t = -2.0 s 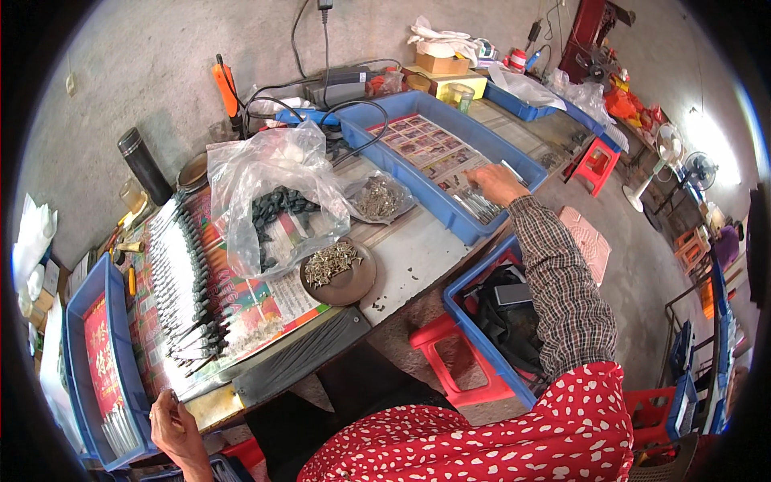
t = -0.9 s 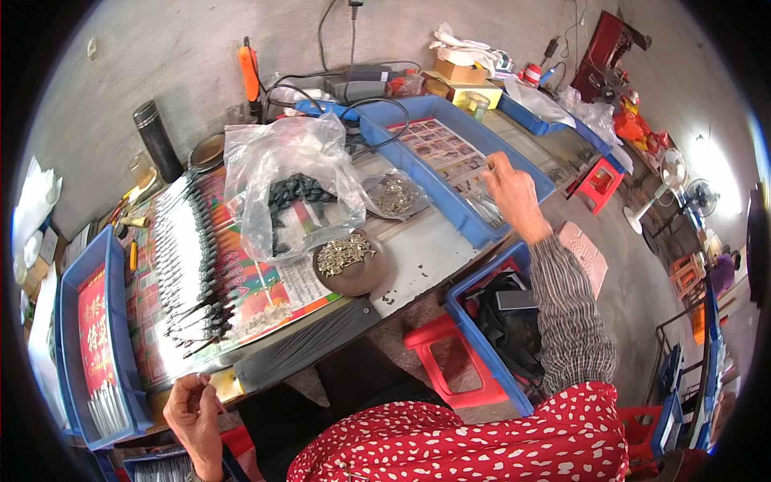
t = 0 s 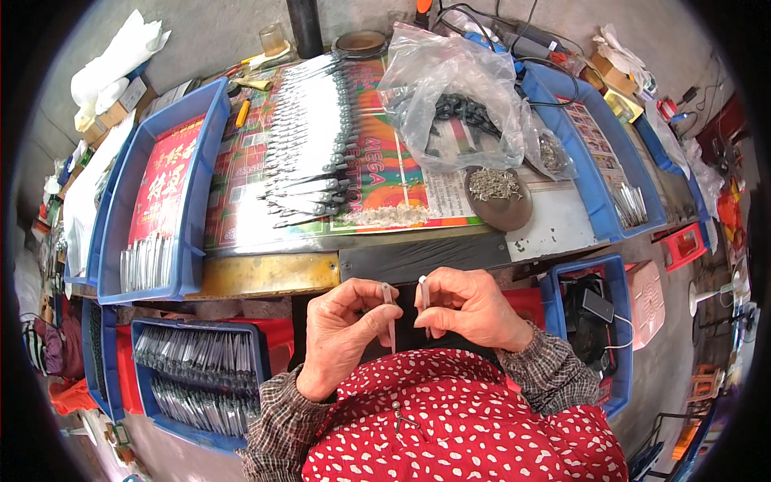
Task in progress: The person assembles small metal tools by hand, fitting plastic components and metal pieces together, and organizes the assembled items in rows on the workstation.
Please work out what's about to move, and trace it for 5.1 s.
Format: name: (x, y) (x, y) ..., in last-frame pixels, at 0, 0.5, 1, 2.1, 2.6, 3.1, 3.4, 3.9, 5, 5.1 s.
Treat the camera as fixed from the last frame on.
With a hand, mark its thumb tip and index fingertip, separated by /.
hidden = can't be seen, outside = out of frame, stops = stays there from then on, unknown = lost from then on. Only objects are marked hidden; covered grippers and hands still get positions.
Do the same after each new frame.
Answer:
silver metal compass leg: (390, 316) (395, 315) (395, 315) (398, 320) (401, 330) (407, 301) (399, 293) (381, 288) (402, 311) (403, 311)
silver metal compass leg: (426, 306) (405, 315) (404, 314) (407, 319) (406, 329) (411, 303) (403, 295) (385, 290) (405, 313) (406, 313)
left hand: (393, 307)/(388, 297) (402, 311)/(397, 304) (395, 310)/(399, 303) (396, 313)/(401, 307) (399, 317)/(403, 314) (413, 309)/(410, 289) (406, 297)/(406, 280) (385, 293)/(386, 276) (404, 314)/(407, 296) (408, 315)/(410, 297)
right hand: (418, 318)/(418, 304) (397, 329)/(386, 281) (396, 330)/(386, 280) (397, 332)/(385, 286) (407, 323)/(391, 285) (421, 297)/(416, 284) (453, 240)/(454, 227) (482, 133)/(483, 134) (450, 284)/(440, 262) (447, 292)/(436, 270)

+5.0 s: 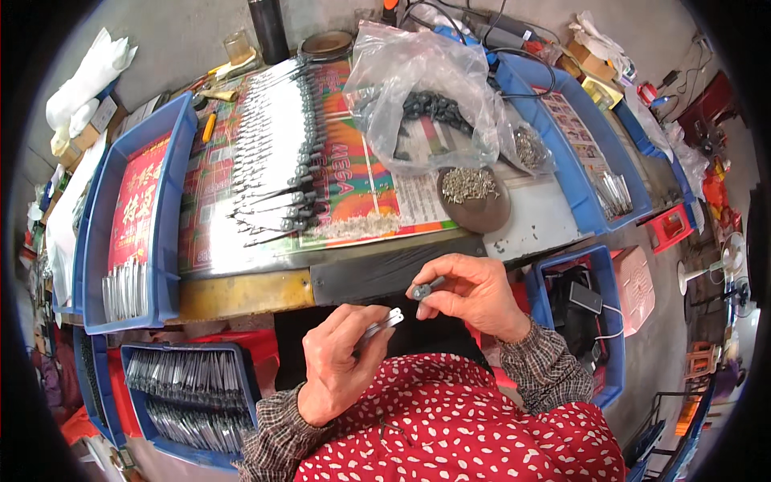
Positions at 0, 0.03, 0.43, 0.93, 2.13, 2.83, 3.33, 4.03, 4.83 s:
silver metal compass leg: (378, 327) (379, 327) (379, 339) (380, 343) (369, 326) (364, 319) (374, 325) (391, 340) hidden
silver metal compass leg: (382, 329) (383, 329) (381, 340) (382, 344) (371, 328) (367, 320) (376, 326) hidden hidden
dark gray plastic compass head: (425, 289) (423, 293) (403, 323) (401, 329) (388, 313) (383, 306) (392, 312) (399, 332) (396, 334)
tiny metal screw: hidden hidden hidden hidden hidden hidden (476, 235) (396, 327) hidden
right hand: (426, 296)/(414, 274) (423, 304)/(410, 283) (407, 326)/(395, 309) (404, 334)/(393, 319) (462, 246)/(468, 223) (467, 233)/(477, 202) (480, 239)/(482, 231) (403, 324)/(403, 316) (411, 336)/(401, 320)

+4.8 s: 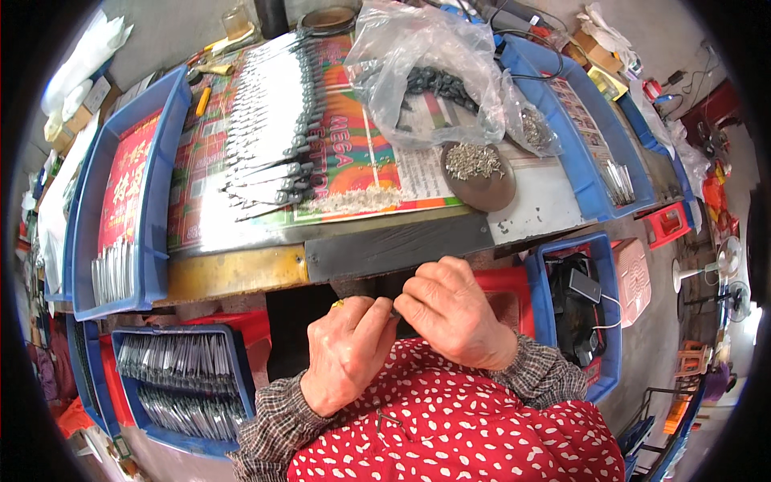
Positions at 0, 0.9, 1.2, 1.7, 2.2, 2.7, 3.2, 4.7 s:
silver metal compass leg: hidden (375, 295) (374, 297) (376, 300) (372, 314) (374, 312) hidden hidden
dark gray plastic compass head: (395, 313) (389, 286) (387, 287) (390, 291) (392, 300) (387, 301) (378, 294) hidden
left hand: (388, 321)/(389, 303) (373, 302)/(374, 284) (372, 303)/(373, 285) (375, 304)/(374, 286) (379, 316)/(376, 298) (375, 316)/(376, 295) (369, 309)/(370, 290) (288, 224)/(294, 210)
right hand: (411, 317)/(402, 299) (469, 203)/(481, 177) (458, 208)/(473, 176) (471, 210)/(478, 200) (413, 298)/(419, 288) (398, 305)/(401, 292) (394, 310)/(386, 297) (405, 277)/(403, 264)

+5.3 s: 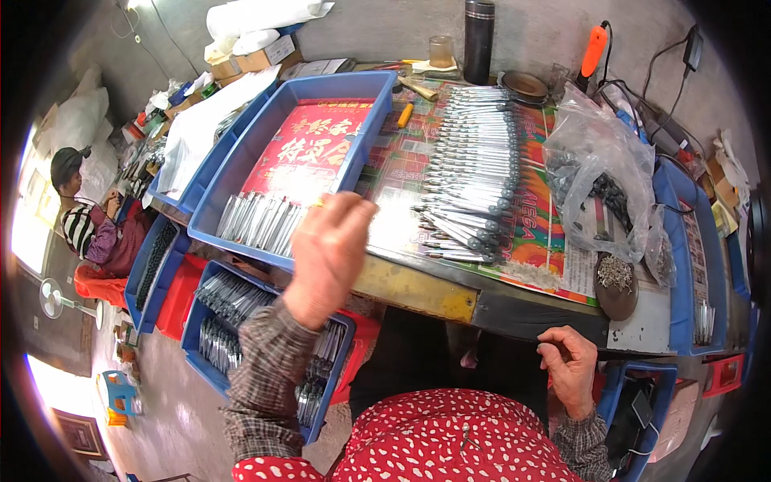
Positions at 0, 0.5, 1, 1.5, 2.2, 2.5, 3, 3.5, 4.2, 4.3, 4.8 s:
silver metal compass leg: hidden hidden hidden hidden (308, 186) (337, 215) (470, 316) (515, 365) stops
silver metal compass leg: hidden hidden hidden hidden hidden hidden (635, 326) (545, 365) (522, 365) stops
left hand: (356, 218)/(371, 207) (287, 209)/(293, 203) (259, 205)/(261, 197) (257, 184)/(255, 182) (300, 193)/(302, 178) (335, 224)/(337, 211) (468, 319)/(471, 315) (522, 361)/(523, 351) stops
right hand: (541, 345)/(540, 338) (540, 345)/(540, 339) (620, 330)/(625, 322) (708, 302)/(706, 297) (703, 312)/(700, 300) (705, 310)/(703, 308) (633, 330)/(633, 328) (536, 368)/(540, 368) (508, 373)/(524, 330) stops

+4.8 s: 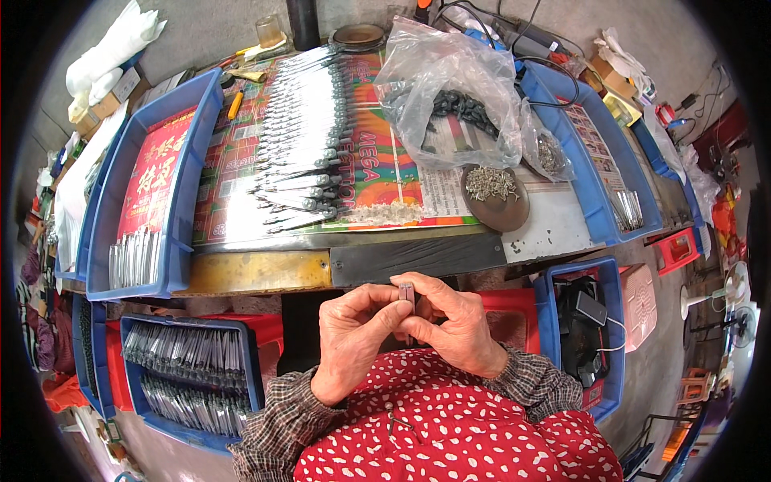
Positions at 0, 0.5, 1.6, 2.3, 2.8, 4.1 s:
silver metal compass leg: (402, 308) (403, 343) (385, 294) (383, 293) (385, 298) (402, 321)
silver metal compass leg: (411, 307) (408, 343) (388, 296) (386, 295) (388, 300) (404, 322)
dark gray plastic compass head: hidden hidden hidden hidden (459, 151) (415, 313)
left hand: (403, 304)/(406, 297) (409, 332)/(414, 327) (388, 300)/(388, 282) (386, 296)/(386, 280) (386, 302)/(387, 286) (400, 325)/(405, 306)
right hand: (398, 324)/(395, 273) (418, 328)/(409, 315) (439, 135)/(448, 134) (453, 141)/(458, 136) (462, 156)/(459, 145) (419, 306)/(410, 300)

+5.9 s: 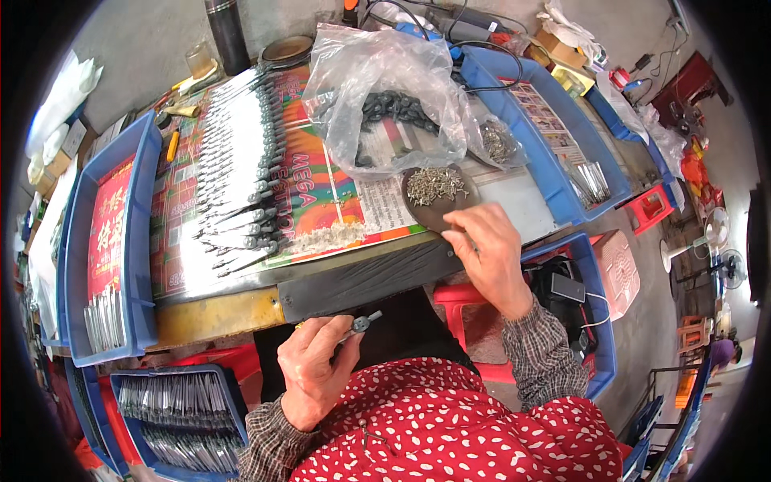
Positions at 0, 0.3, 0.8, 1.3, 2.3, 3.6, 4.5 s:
silver metal compass leg: (346, 336) (339, 331) (345, 334) (354, 340) hidden hidden (364, 326)
silver metal compass leg: (348, 337) (341, 333) (348, 336) (356, 342) hidden hidden (366, 327)
dark gray plastic compass head: (364, 323) (358, 318) (363, 320) (372, 327) (376, 338) (375, 329) (377, 315)
left hand: (353, 335)/(349, 321) (346, 331)/(341, 315) (351, 332)/(347, 317) (361, 339)/(357, 324) (369, 349)/(366, 332) (368, 338)/(369, 322) (364, 329)/(363, 312)
right hand: (444, 239)/(449, 220) (445, 227)/(455, 196) (452, 237)/(459, 213) (448, 260)/(451, 251) (393, 346)/(381, 322) (378, 331)/(385, 322) (462, 220)/(473, 199)

